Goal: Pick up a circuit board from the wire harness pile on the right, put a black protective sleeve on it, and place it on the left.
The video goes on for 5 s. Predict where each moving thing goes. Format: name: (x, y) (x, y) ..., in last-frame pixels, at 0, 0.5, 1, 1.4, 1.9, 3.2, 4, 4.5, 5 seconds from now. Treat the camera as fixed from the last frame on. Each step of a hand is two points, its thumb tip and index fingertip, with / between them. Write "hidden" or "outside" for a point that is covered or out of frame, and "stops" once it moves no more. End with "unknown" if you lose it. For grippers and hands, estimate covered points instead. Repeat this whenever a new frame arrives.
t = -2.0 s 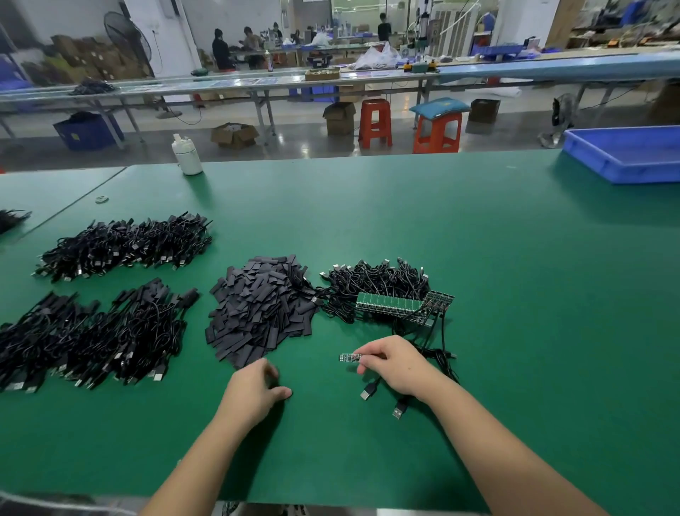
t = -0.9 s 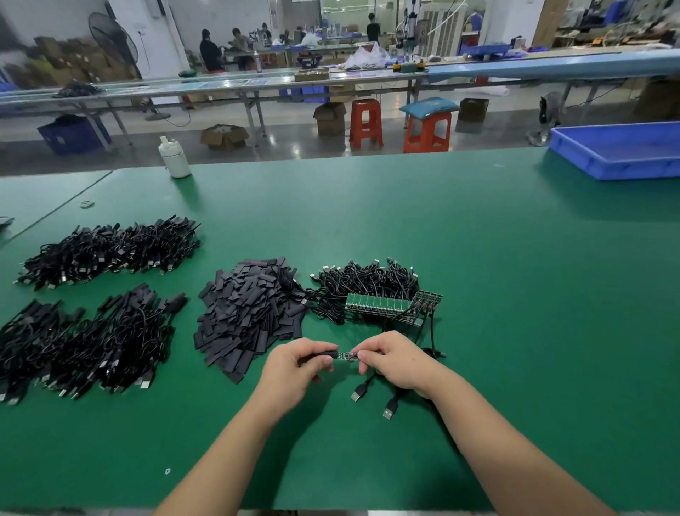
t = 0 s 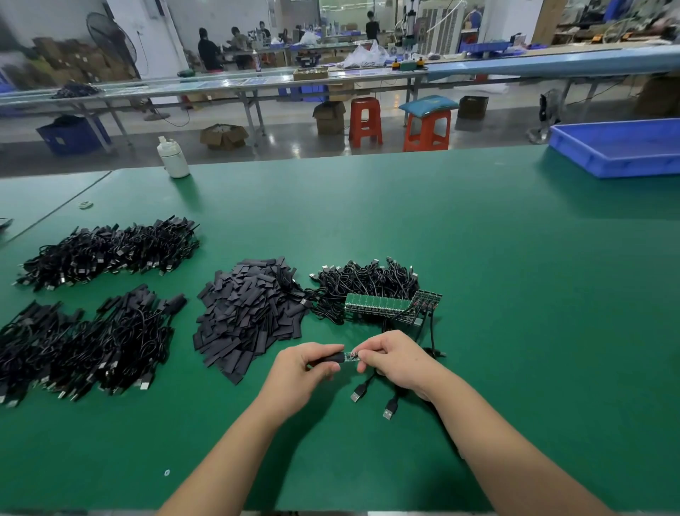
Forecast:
black USB cable with circuit board: (353, 356) (349, 358) (351, 363) (352, 361) (404, 394) hidden hidden hidden hidden
black USB cable with circuit board: hidden hidden hidden hidden hidden hidden (397, 304) (390, 305) (305, 293)
black USB cable with circuit board: (363, 387) (363, 387) (363, 387) (363, 387) (363, 387) (363, 387) (398, 359) (393, 356) (342, 334)
black USB cable with circuit board: (396, 399) (396, 399) (396, 399) (396, 399) (396, 399) (396, 399) (403, 386) (394, 386) (392, 376)
black USB cable with circuit board: hidden hidden hidden hidden hidden (436, 373) (425, 386) (418, 386) (409, 376)
flat black protective sleeve: (334, 357) (342, 359) (348, 363) (350, 361) (348, 322) hidden hidden hidden hidden
left hand: (336, 367)/(345, 347) (344, 356)/(348, 350) (345, 365)/(353, 362) (347, 365)/(351, 361) (350, 343)/(339, 316) (181, 315)/(183, 305) (398, 299)/(391, 312) (385, 304)/(381, 314) (293, 267)/(304, 275)
right hand: (359, 352)/(350, 361) (355, 355)/(345, 361) (356, 360)/(347, 368) (356, 357)/(350, 341) (355, 336)/(347, 338) (428, 305)/(429, 290) (408, 300)/(405, 301) (398, 301)/(394, 302) (407, 300)/(401, 307)

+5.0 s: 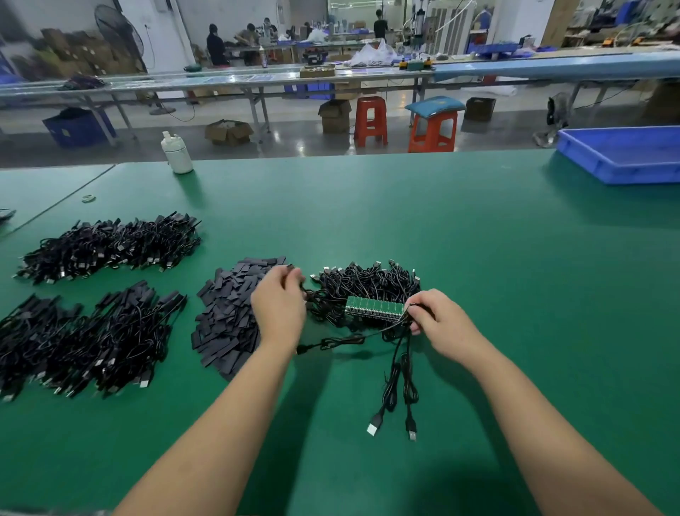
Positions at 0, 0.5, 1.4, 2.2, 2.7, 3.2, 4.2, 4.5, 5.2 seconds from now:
black USB cable with circuit board: (305, 295) (309, 299) (355, 339) (348, 353) (354, 352) (355, 353) (358, 361) (355, 367) (360, 369)
black USB cable with circuit board: (342, 342) (382, 363) (345, 381) stops
black USB cable with circuit board: (392, 385) (406, 383) (390, 412) stops
black USB cable with circuit board: (409, 383) (425, 371) (414, 410) stops
flat black protective sleeve: hidden hidden hidden (310, 349) (334, 351) (336, 350) (344, 359) (350, 366) (357, 369)
left hand: (294, 269)/(305, 277) (303, 265)/(307, 274) (263, 337)/(252, 339) (305, 348)/(312, 344) (332, 356)/(338, 347) (333, 355)/(338, 344) (337, 361)/(347, 349) (351, 368)/(356, 366) (355, 369)/(366, 358)
right hand: (410, 305)/(403, 312) (415, 305)/(412, 276) (360, 330)/(359, 353) (356, 352)/(346, 352) (363, 349)/(353, 352) (364, 353)/(355, 355) (363, 358)/(354, 359) (358, 363)/(349, 365) (370, 366)/(348, 359)

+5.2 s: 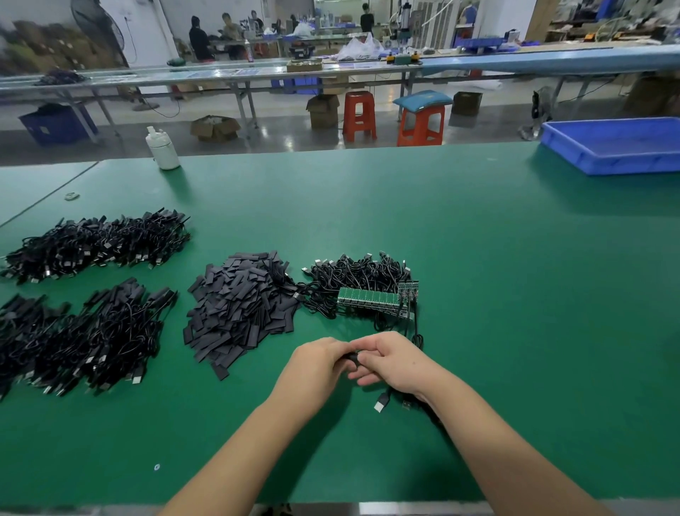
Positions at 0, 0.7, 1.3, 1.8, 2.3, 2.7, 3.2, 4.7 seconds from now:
black USB cable with circuit board: (354, 357) (355, 356) (315, 353) (138, 318) hidden hidden hidden hidden
black USB cable with circuit board: (339, 358) (339, 358) (339, 358) (339, 358) (359, 353) (389, 350) (397, 353) (400, 373)
black USB cable with circuit board: (385, 398) (385, 398) (385, 398) (385, 398) (390, 372) (404, 372) (399, 371) (395, 382)
black USB cable with circuit board: (416, 344) (416, 344) (416, 344) (416, 344) (407, 364) (409, 366) (407, 369) (421, 386)
flat black protective sleeve: (351, 357) (353, 356) (349, 281) hidden hidden hidden hidden hidden
left hand: (349, 358)/(360, 346) (339, 366)/(355, 340) (314, 329)/(323, 335) (133, 318)/(118, 315) (396, 292)/(392, 286) (388, 293)/(392, 296) (384, 293)/(384, 306) (301, 322)/(316, 317)
right hand: (364, 354)/(342, 349) (360, 356)/(337, 352) (355, 296)/(355, 284) (415, 299)/(415, 294) (400, 296)/(399, 298) (397, 300)/(398, 296) (398, 297)/(398, 306) (360, 316)/(355, 338)

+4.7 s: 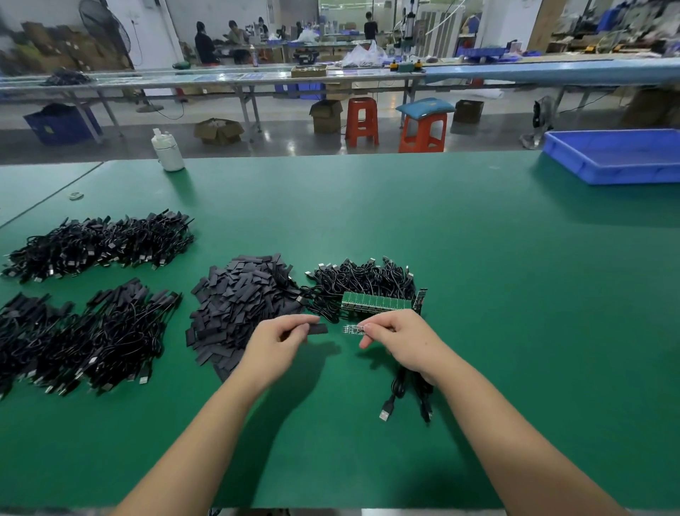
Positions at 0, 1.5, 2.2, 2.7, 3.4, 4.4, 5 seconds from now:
black USB cable with circuit board: (414, 378) (415, 382) (417, 385) (418, 388) (416, 395) (413, 396) (399, 396)
flat black protective sleeve: (316, 329) (331, 324) (337, 333) (338, 336) (349, 348) (354, 344) (347, 329)
left hand: (305, 326)/(321, 321) (335, 332)/(340, 315) (338, 341)/(343, 323) (339, 345)/(342, 326) (353, 357)/(357, 343) (354, 347)/(355, 346) (342, 341)/(338, 294)
right hand: (364, 321)/(360, 343) (363, 313)/(354, 323) (364, 326)/(358, 337) (362, 331)/(355, 346) (359, 339)/(352, 358) (364, 337)/(352, 343) (360, 335)/(351, 333)

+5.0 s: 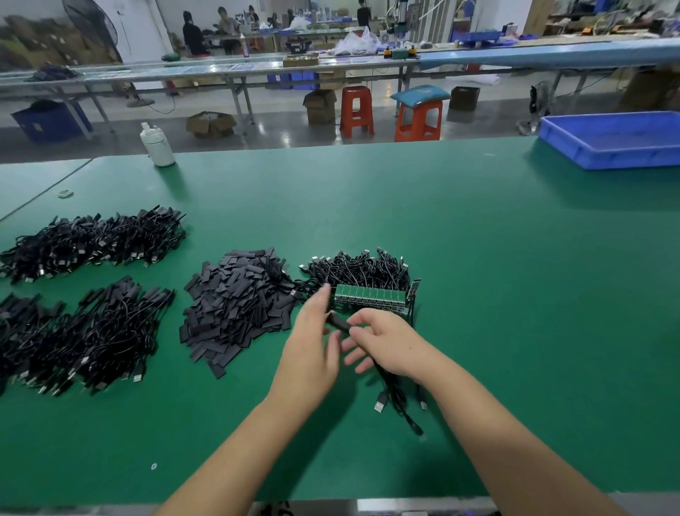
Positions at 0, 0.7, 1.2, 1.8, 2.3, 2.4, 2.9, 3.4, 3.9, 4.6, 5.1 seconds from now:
black USB cable with circuit board: (391, 386) (152, 323) (155, 347) stops
black USB cable with circuit board: (382, 398) (382, 398) (354, 376) (378, 372) (379, 370) (368, 364) (352, 362) (387, 382) (391, 381) stops
black USB cable with circuit board: (420, 396) (420, 396) (364, 371) (394, 369) (392, 367) (398, 366) (387, 399) stops
flat black protective sleeve: (339, 321) (153, 274) hidden hidden hidden hidden hidden hidden hidden hidden hidden
left hand: (335, 333)/(329, 286) (153, 307)/(152, 316) (336, 297)/(337, 292) (384, 289)/(384, 302) (367, 288)/(371, 298) (343, 285)/(347, 294) (341, 281)/(345, 283) (240, 350)/(230, 349) (259, 320)/(263, 321) (319, 323)/(329, 313) (321, 328)/(332, 310)
right hand: (352, 327)/(344, 325) (413, 293)/(421, 277) (379, 294)/(377, 289) (394, 295)/(391, 292) (388, 298)/(385, 292) (395, 295)/(393, 289) (352, 281)/(335, 301) (351, 305)/(354, 328) (351, 318)/(346, 318) stops

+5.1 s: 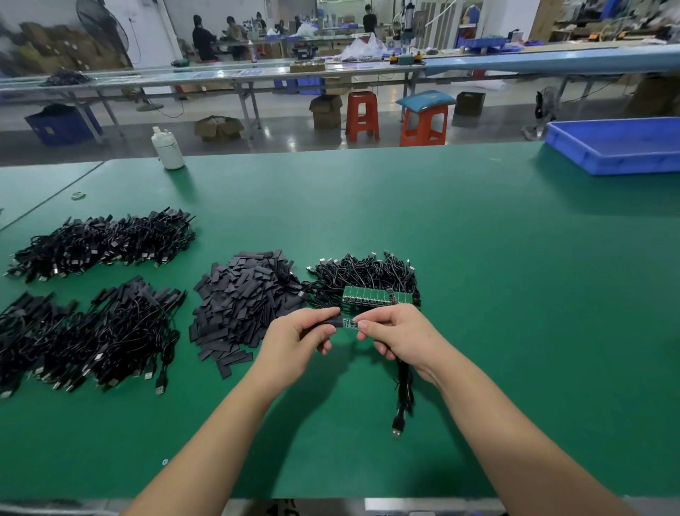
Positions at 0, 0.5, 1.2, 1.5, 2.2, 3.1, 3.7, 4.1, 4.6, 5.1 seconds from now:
black USB cable with circuit board: (404, 383) (404, 391) (396, 391) (401, 392) (388, 401) (135, 327) (146, 357) stops
black USB cable with circuit board: (411, 396) (411, 396) (411, 396) (411, 396) (411, 396) (411, 396) (382, 364) (390, 358) (361, 313) (410, 355)
flat black protective sleeve: (333, 321) (335, 332) (342, 335) (345, 336) (343, 329) hidden hidden hidden hidden hidden
flat black protective sleeve: hidden hidden hidden hidden hidden hidden hidden hidden (333, 314) (346, 320)
left hand: (330, 329)/(341, 311) (330, 336)/(341, 316) (340, 335)/(345, 328) (341, 341)/(350, 327) (337, 343)/(346, 296) (145, 323)/(130, 314) (248, 352)/(248, 350) (242, 336)/(240, 335) (332, 317)/(341, 300) (342, 323)/(354, 312)
right hand: (358, 324)/(352, 322) (356, 335)/(349, 333) (351, 333)/(343, 332) (355, 335)/(346, 335) (349, 336)/(338, 333) (401, 300)/(406, 298) (392, 305)/(395, 301) (394, 302)/(394, 305) (369, 311)/(360, 313) (371, 309)/(360, 321)

